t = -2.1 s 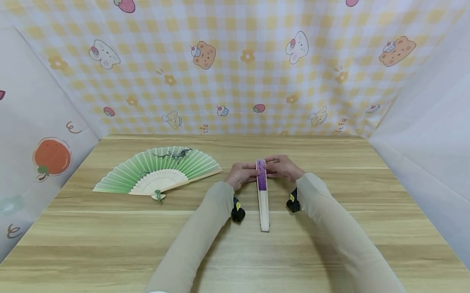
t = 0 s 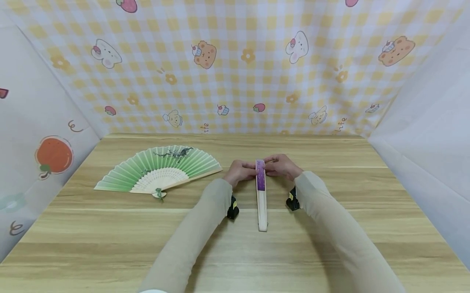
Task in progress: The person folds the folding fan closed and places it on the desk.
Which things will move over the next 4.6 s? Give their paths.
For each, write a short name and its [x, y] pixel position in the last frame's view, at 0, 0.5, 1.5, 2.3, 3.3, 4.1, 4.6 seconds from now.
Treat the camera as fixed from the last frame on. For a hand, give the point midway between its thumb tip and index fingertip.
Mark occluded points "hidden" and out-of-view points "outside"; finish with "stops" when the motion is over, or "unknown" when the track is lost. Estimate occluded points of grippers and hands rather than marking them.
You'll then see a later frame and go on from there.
purple folding fan: [261, 193] [261, 193] [260, 195] [261, 195] [262, 218] stops
left hand: [256, 171] [256, 172] [253, 172] [253, 170] [204, 153] [139, 158] [108, 161]
right hand: [262, 165] [261, 165] [260, 166] [261, 165] [253, 162] [221, 161] [215, 162]

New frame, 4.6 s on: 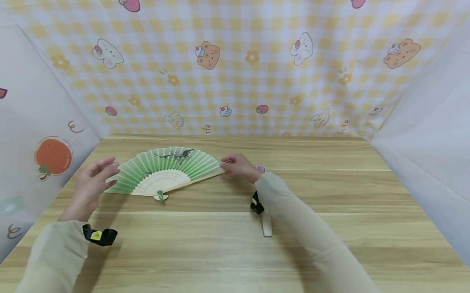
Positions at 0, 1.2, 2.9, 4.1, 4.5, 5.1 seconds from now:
left hand: [109, 163] [99, 175] unknown

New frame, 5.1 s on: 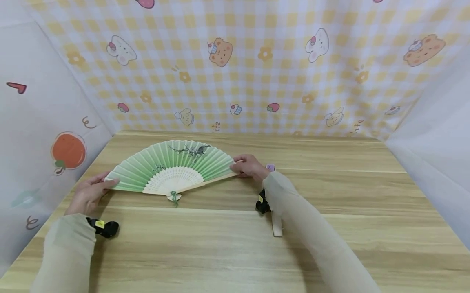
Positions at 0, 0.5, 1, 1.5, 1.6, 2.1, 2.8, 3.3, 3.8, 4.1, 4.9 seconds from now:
green folding fan: [173, 167] [175, 165] [177, 163] [187, 161] [190, 160] [203, 155] [218, 146] [225, 152] [230, 154] [232, 157] [235, 166]
left hand: [111, 177] [113, 176] [112, 177] [117, 176] [119, 176] [131, 173] [146, 163] [154, 162] [159, 162] [163, 162] [172, 161]
right hand: [228, 164] [231, 165] [234, 165] [244, 165] [247, 164] [266, 158] [285, 159] [288, 159] [293, 157] [294, 156] [290, 154]

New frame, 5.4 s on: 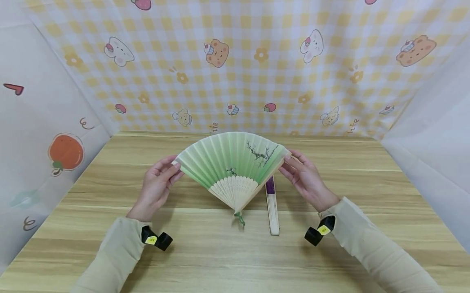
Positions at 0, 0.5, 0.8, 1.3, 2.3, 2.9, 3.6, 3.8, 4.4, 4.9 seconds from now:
green folding fan: [234, 170] [234, 174] [235, 176] [235, 181] [235, 191] [234, 198] [234, 202] [233, 204] [235, 205] [236, 209]
left hand: [174, 161] [180, 161] [183, 161] [189, 161] [200, 161] [205, 163] [211, 164] [212, 164] [217, 167] [222, 169]
right hand: [284, 153] [281, 154] [277, 154] [272, 154] [259, 157] [253, 160] [250, 164] [249, 165] stops

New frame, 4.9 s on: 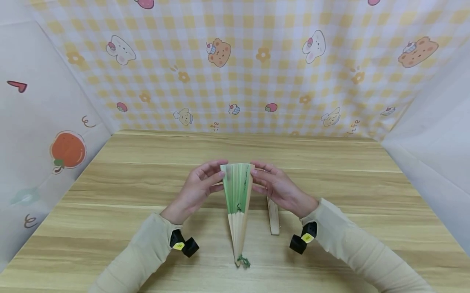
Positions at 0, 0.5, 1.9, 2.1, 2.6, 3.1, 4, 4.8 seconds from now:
green folding fan: [237, 208] [238, 210] [240, 215] [240, 218] [241, 220] [240, 214] [234, 197] [234, 191]
left hand: [223, 169] [224, 168] [234, 174] [235, 175] [238, 175] [235, 170] [233, 154] [231, 153]
right hand: [249, 168] [247, 172] [245, 174] [244, 176] [246, 176] [245, 170] [238, 156] [235, 154]

